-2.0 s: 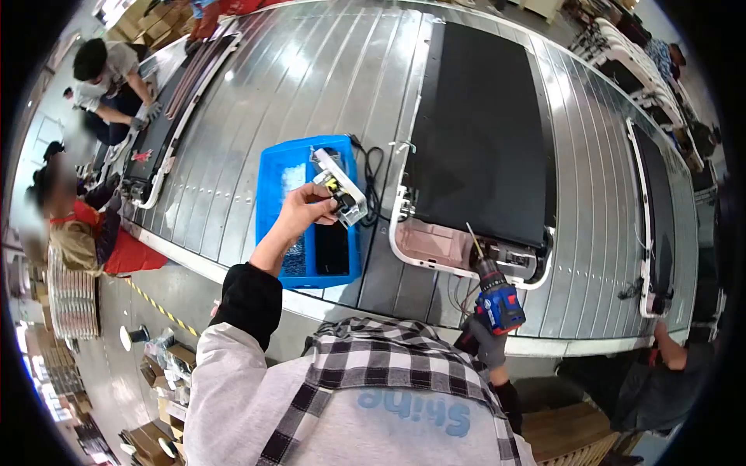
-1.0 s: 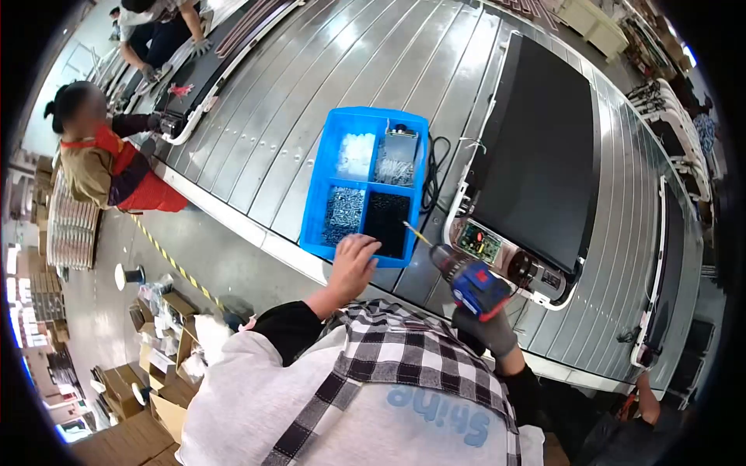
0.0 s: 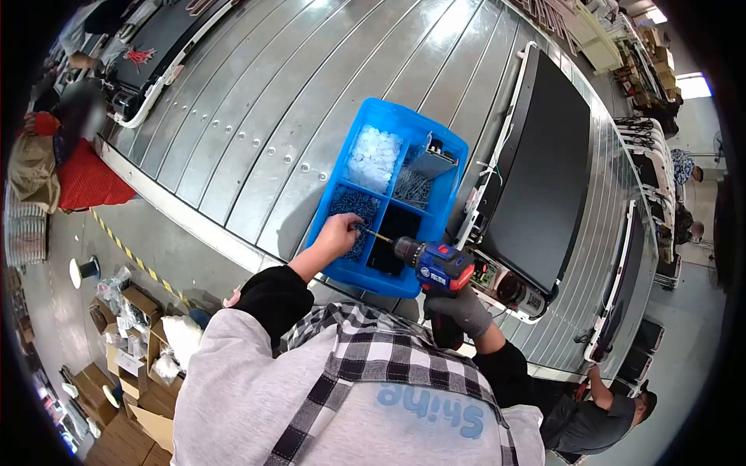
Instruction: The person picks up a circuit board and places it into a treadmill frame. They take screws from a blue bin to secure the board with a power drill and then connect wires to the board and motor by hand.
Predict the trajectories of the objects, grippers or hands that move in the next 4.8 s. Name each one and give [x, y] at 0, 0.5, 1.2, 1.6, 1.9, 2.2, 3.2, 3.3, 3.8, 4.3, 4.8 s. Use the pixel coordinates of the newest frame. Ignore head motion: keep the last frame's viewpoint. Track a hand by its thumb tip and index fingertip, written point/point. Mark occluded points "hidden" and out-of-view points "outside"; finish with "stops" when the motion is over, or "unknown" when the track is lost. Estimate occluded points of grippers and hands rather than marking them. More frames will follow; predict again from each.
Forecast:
blue and red cordless drill: [443, 269] [486, 299] [516, 298] [519, 215] stops
red and black motor wires: [482, 318] [482, 318] [482, 318] [482, 318] [482, 318] [485, 316] [491, 316] [491, 317] [492, 316] [491, 307] [492, 304]
small silver screw: [356, 226] [382, 244] [483, 213] [541, 165] stops
left hand: [359, 232]/[360, 227] [379, 245]/[385, 248] [366, 212]/[365, 206] [356, 199]/[348, 196] [351, 197]/[349, 198] [423, 243]/[423, 244] [499, 326]/[499, 324] [500, 326]/[500, 325] [500, 328]/[501, 331] [493, 312]/[492, 310] [498, 304]/[499, 301]
right hand: [431, 306]/[427, 279] [472, 339]/[466, 315] [505, 314]/[511, 295] [523, 230]/[536, 213] [546, 262]/[548, 256] [504, 307]/[502, 309] [506, 334]/[500, 338] [506, 334]/[500, 338] [495, 348]/[491, 346] [516, 312]/[521, 307] [516, 316]/[517, 308]

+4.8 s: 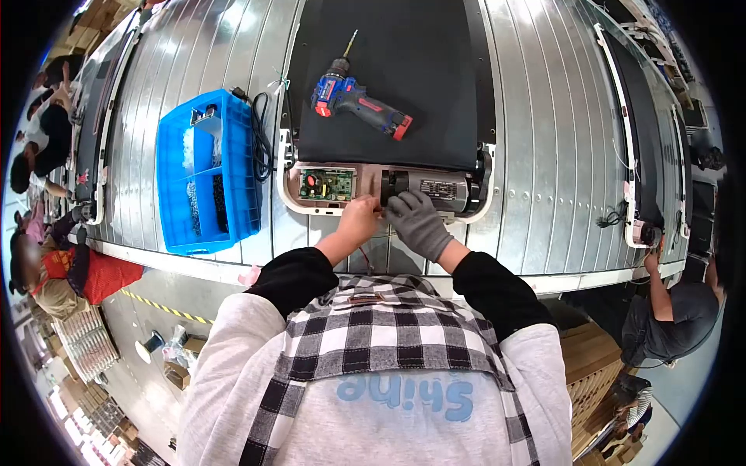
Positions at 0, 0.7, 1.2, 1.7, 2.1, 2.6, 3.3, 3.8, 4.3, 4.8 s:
blue and red cordless drill: [347, 97] [347, 97] [347, 97] [347, 97] [344, 97] [459, 270] [430, 259] [431, 245] [402, 266] [400, 265]
small silver screw: [356, 31] [356, 31] [356, 31] [356, 31] [365, 86] [384, 204] hidden hidden hidden hidden
right hand: [400, 220]/[392, 210] [386, 214]/[388, 210] [386, 221]/[389, 214] [397, 163]/[395, 144] [362, 117]/[364, 85] [440, 303]/[443, 274] [418, 299]/[428, 288] [421, 287]/[426, 273] [412, 300]/[426, 260] [416, 296]/[430, 259]

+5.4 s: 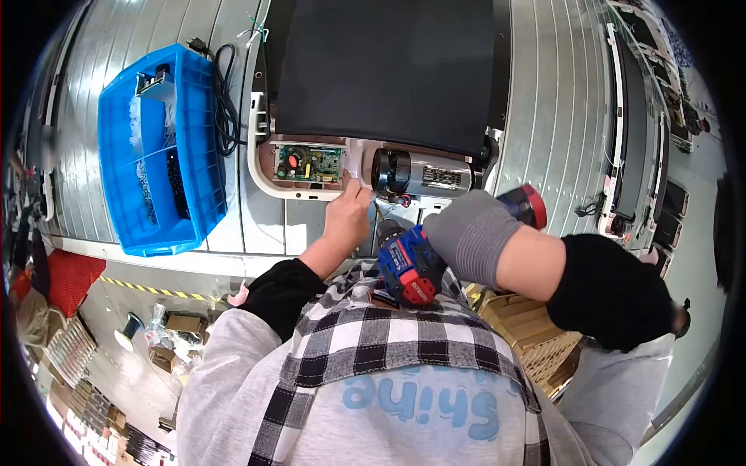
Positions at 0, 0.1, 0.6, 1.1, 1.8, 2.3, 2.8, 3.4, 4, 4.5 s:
blue and red cordless drill: [420, 259] [419, 263] [475, 336] [493, 348] [437, 350] [420, 309] [425, 272] [432, 262] [425, 258] [412, 266]
red and black motor wires: [385, 200] [384, 200] [361, 206] [354, 210] [354, 199] [370, 206] stops
right hand: [449, 262]/[436, 230] [454, 250]/[440, 223] [475, 340]/[476, 317] [474, 350]/[478, 331] [415, 358]/[427, 343] [406, 329]/[416, 313] [421, 301]/[429, 290] [438, 293]/[446, 283] [439, 290]/[447, 279] [438, 283]/[448, 263]

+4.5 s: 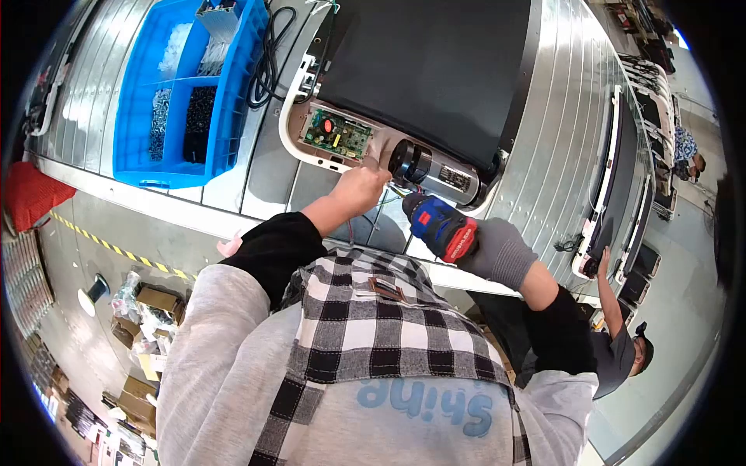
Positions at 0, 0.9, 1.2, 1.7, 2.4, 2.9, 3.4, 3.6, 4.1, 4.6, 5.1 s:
blue and red cordless drill: [444, 230] [443, 226] [439, 226] [455, 229] [493, 270] [491, 281] [491, 281] [496, 278] [511, 292] [534, 312] [521, 321]
red and black motor wires: [393, 186] [391, 186] [390, 186] [393, 185] [401, 191] [399, 190] [401, 190] [364, 205] stops
small silver screw: hidden hidden hidden hidden [430, 216] [442, 224] [452, 227] [458, 225] [434, 244] [470, 284] [454, 301]
left hand: [380, 183]/[385, 180] [378, 185]/[381, 183] [377, 186]/[381, 184] [376, 186]/[380, 181] [392, 195]/[391, 190] [393, 194]/[393, 188] [399, 176]/[389, 178] [421, 180]/[414, 182] [428, 247]/[435, 240] [447, 286]/[449, 275] [447, 307]/[455, 299]
right hand: [458, 256]/[466, 241] [457, 244]/[464, 222] [453, 250]/[464, 228] [467, 255]/[473, 225] [485, 304]/[490, 285] [484, 307]/[489, 297] [488, 304]/[493, 293] [492, 303]/[497, 292] [498, 309]/[496, 299] [514, 328]/[517, 321] [494, 341]/[499, 330]

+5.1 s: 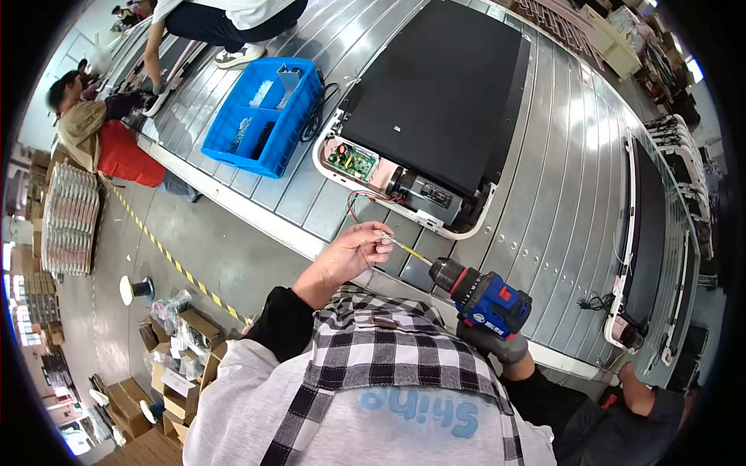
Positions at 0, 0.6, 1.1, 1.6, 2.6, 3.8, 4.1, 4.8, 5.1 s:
blue and red cordless drill: [492, 306] [430, 309] [438, 287] [482, 260] [463, 274] [426, 178] [416, 137] [406, 113] [410, 117]
small silver screw: [390, 240] [350, 206] [372, 178] [434, 157] hidden [380, 105] [381, 86] [415, 64] [416, 67]
small white plastic cable clip: [396, 129] [396, 129] [396, 129] [402, 116] [249, 186] hidden hidden [257, 81] [258, 82]
left hand: [378, 235]/[388, 233] [340, 190]/[343, 198] [373, 166]/[381, 168] [400, 119]/[403, 117] [247, 185]/[250, 186] [261, 102]/[265, 100] [261, 103]/[263, 103] [255, 79]/[256, 80] [260, 82]/[263, 81]
right hand: [460, 335]/[461, 313] [386, 322]/[393, 295] [413, 290]/[420, 273] [451, 267]/[456, 259] [432, 293]/[438, 279] [379, 200]/[401, 185] [384, 144]/[403, 125] [422, 143]/[429, 123] [425, 209]/[434, 198]

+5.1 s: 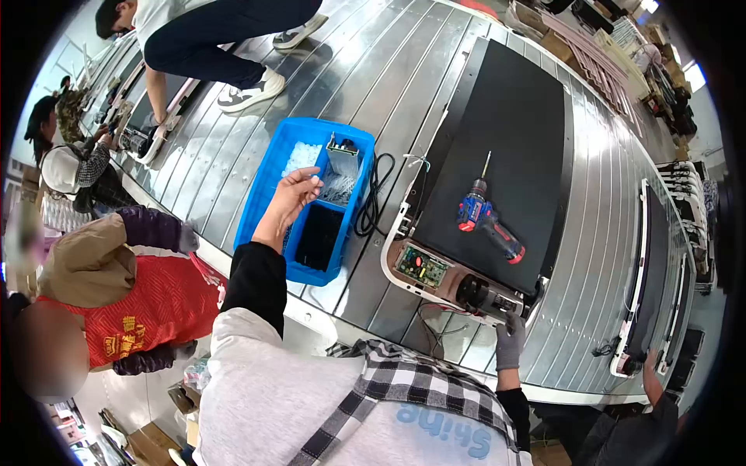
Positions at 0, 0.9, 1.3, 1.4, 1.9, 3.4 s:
red and black motor wires: [430, 317] [426, 320] [424, 322] [426, 318] [428, 315] [452, 317]
small white plastic cable clip: [316, 181] [396, 325] [404, 329] hidden hidden [465, 340]
left hand: [316, 179]/[319, 176] [396, 314]/[398, 314] [396, 312]/[395, 313] [357, 278]/[357, 278] [408, 309]/[413, 299] [456, 331]/[455, 330]
right hand: [500, 323]/[507, 312] [401, 324]/[404, 314] [417, 330]/[421, 322] [432, 325]/[436, 319] [441, 335]/[442, 326] [464, 339]/[457, 343]

